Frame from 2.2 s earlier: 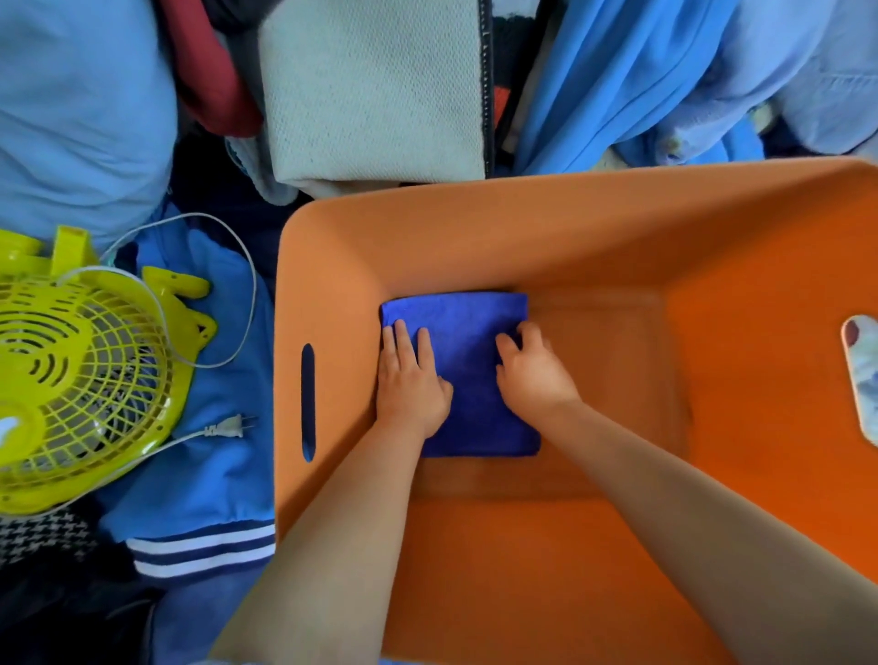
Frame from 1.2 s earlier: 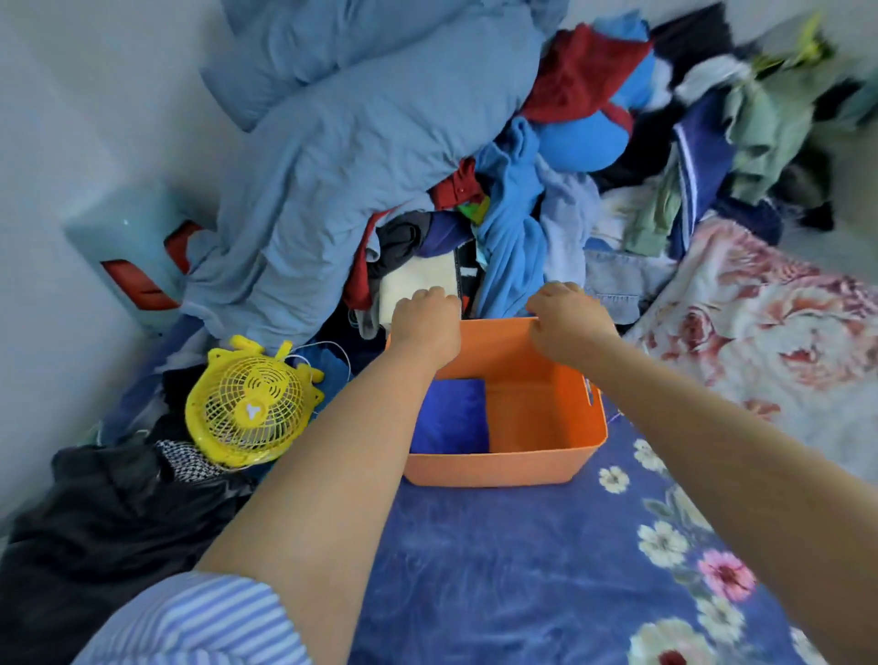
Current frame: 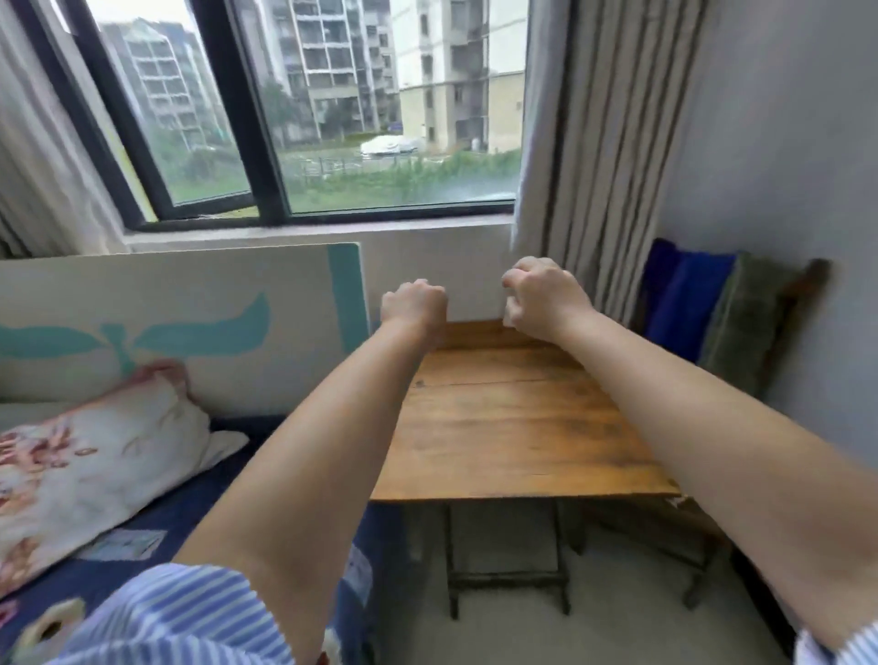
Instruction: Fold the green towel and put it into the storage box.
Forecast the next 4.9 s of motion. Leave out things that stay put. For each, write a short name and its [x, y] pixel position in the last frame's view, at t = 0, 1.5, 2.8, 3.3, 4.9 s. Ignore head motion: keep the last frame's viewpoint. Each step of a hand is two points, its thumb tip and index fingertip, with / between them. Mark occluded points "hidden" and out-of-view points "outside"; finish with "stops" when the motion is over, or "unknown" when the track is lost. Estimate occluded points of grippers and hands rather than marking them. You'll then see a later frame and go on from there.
green towel: [745, 322] [781, 272] [778, 222] [629, 281] [497, 397]
left hand: [424, 316]/[433, 303] [740, 257]/[742, 265] [720, 207]/[721, 215] [579, 248]/[576, 253] [436, 398]/[442, 403]
right hand: [514, 293]/[507, 279] [812, 260]/[810, 269] [784, 223]/[784, 214] [629, 263]/[626, 261] [509, 376]/[520, 386]

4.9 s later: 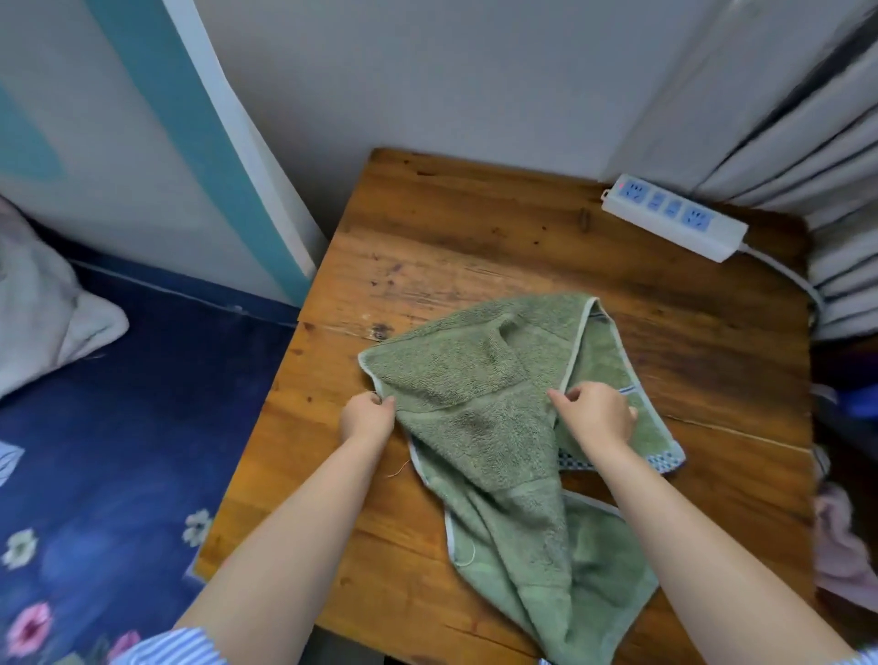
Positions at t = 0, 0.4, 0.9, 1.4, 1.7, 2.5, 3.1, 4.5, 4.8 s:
green towel: [508, 439] [504, 437] [485, 464] [548, 291] outside [451, 419] [447, 448] [454, 425] [456, 420]
left hand: [387, 396]/[392, 418] [372, 379]/[386, 383] [332, 322]/[334, 338] [337, 48]/[363, 52] outside [301, 499]/[305, 508] [280, 543]/[288, 534] [389, 304]/[388, 293] [370, 300]/[372, 299]
right hand: [551, 383]/[567, 408] [581, 366]/[573, 369] [728, 349]/[711, 338] [838, 2]/outside outside [591, 534]/[569, 508] [586, 588]/[592, 582] [565, 349]/[560, 346] [561, 340]/[555, 342]

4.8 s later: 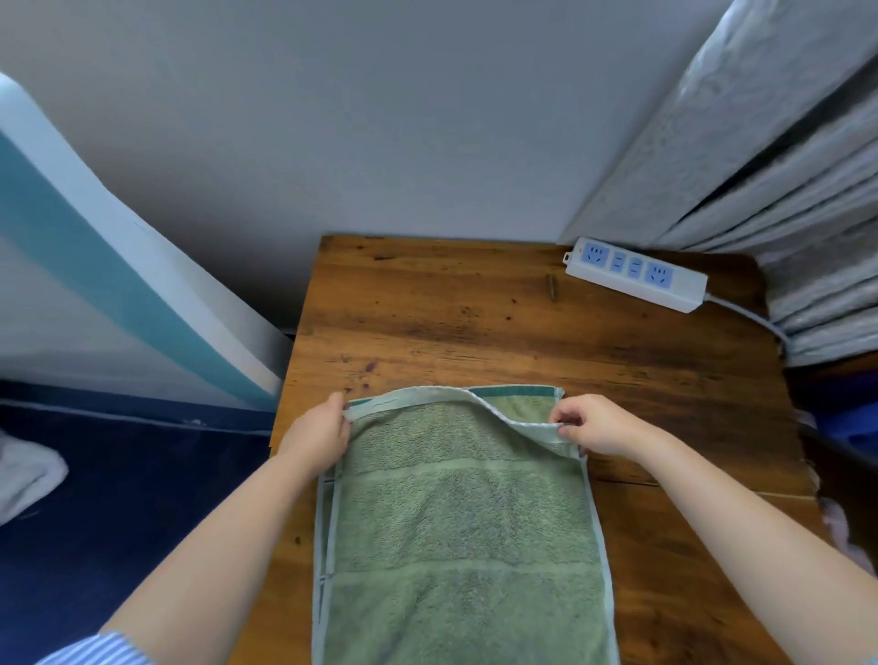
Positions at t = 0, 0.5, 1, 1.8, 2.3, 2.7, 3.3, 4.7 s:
green towel: [464, 542] [462, 547] [463, 537] [461, 562] [464, 502] [511, 449] [471, 523] [450, 537]
left hand: [346, 414]/[348, 411] [366, 428]/[359, 419] [341, 404]/[334, 408] [307, 420]/[301, 425] [195, 332]/[232, 302] outside/[62, 332] [73, 349]/[144, 324] outside
right hand: [556, 428]/[550, 435] [562, 409]/[546, 408] [547, 397]/[543, 394] [573, 418]/[586, 416] [779, 349]/[740, 336] outside outside/[821, 325] outside

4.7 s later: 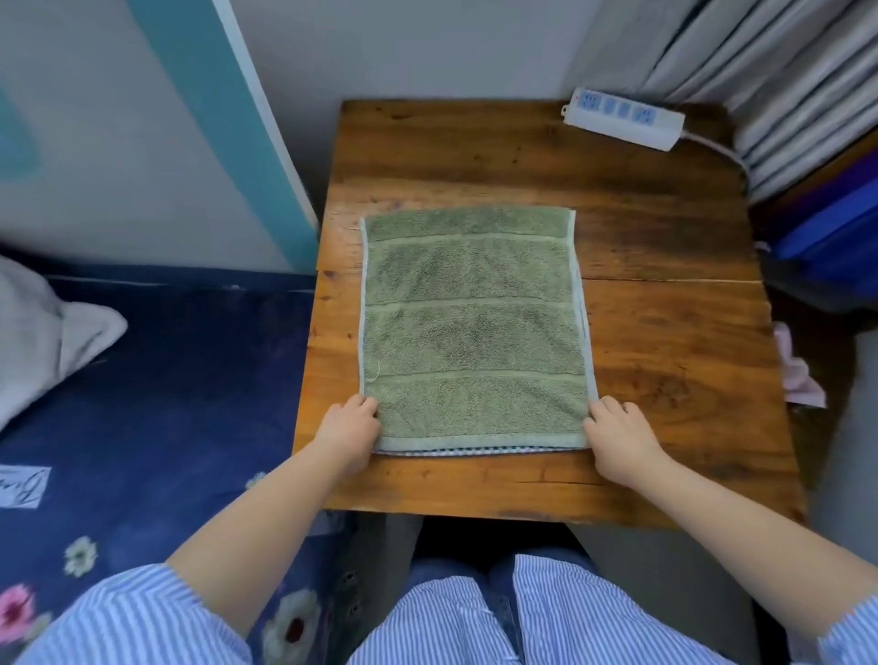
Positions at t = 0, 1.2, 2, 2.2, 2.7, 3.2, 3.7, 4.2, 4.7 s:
green towel: [475, 329] [482, 337] [482, 337] [482, 337] [482, 337] [487, 345] [487, 358] [489, 384] [489, 384]
left hand: [360, 434]/[374, 425] [434, 275]/[415, 247] [446, 259]/[422, 241] [451, 246]/[436, 220] [392, 227]/[386, 208] [377, 236]/[382, 231] [380, 356]/[386, 348] [350, 496]/[378, 472] [416, 433]/[396, 447]
right hand: [599, 439]/[589, 427] [503, 262]/[503, 236] [531, 234]/[541, 212] [465, 262]/[462, 229] [545, 221]/[543, 186] [579, 213]/[567, 214] [627, 355]/[614, 352] [639, 448]/[616, 438] [593, 422]/[590, 429]

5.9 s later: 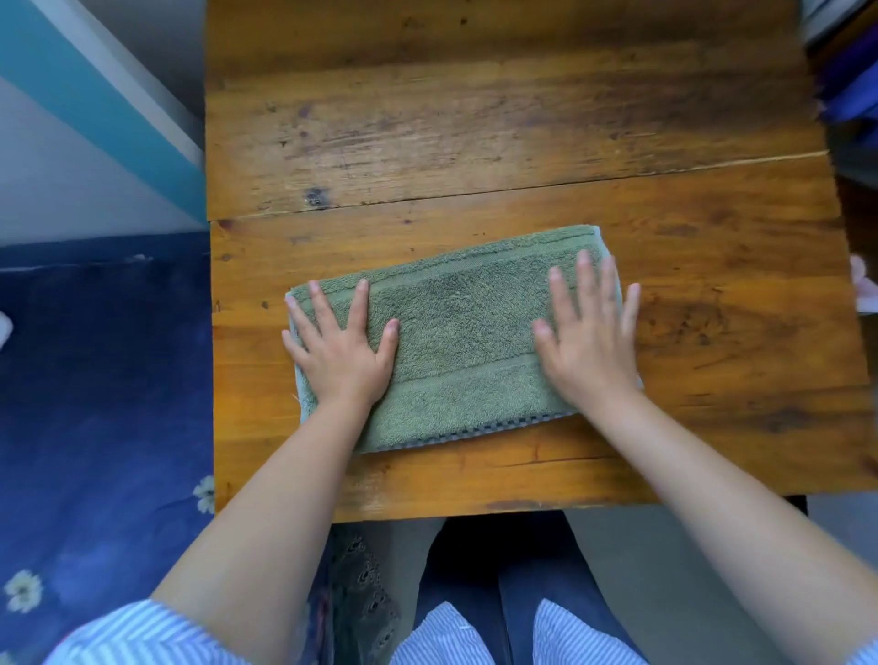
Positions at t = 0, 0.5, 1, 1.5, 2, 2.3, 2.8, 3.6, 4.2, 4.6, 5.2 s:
green towel: [460, 340] [460, 340] [471, 340] [527, 357] [648, 260] [649, 280] [622, 320] [610, 329] [610, 329] [624, 329] [588, 346]
left hand: [388, 321]/[356, 281] [407, 402]/[369, 355] [478, 331]/[461, 276] [606, 232]/[593, 189] [647, 86]/[667, 72] [597, 175]/[608, 155] [526, 344]/[542, 330] [583, 285]/[581, 232] [582, 292]/[574, 243] [534, 338]/[498, 291] [486, 366]/[463, 364]
right hand: [534, 320]/[550, 263] [563, 382]/[572, 339] [598, 386]/[622, 360] [660, 336]/[663, 331] [805, 136]/[798, 115] [790, 234]/[775, 218] [711, 431]/[679, 405] [613, 286]/[625, 239] [673, 286]/[691, 254] [605, 250]/[605, 206] [527, 292]/[523, 265]

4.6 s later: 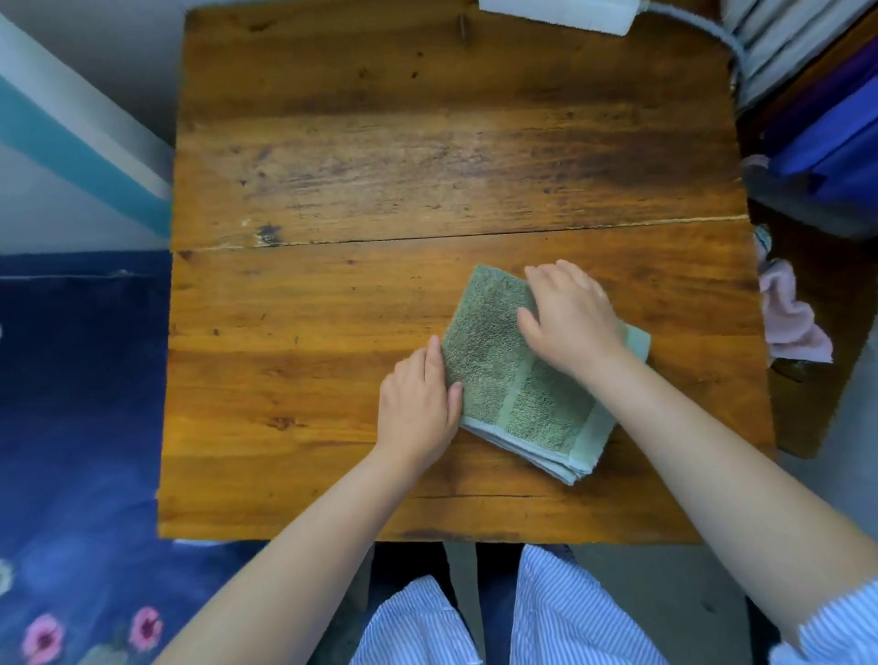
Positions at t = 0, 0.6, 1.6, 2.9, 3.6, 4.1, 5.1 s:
green towel: [535, 377] [497, 393] outside outside outside outside outside
left hand: [456, 379]/[428, 332] [408, 404]/[392, 399] outside outside outside outside outside
right hand: [520, 302]/[527, 259] [440, 341]/[444, 312] outside outside outside outside outside

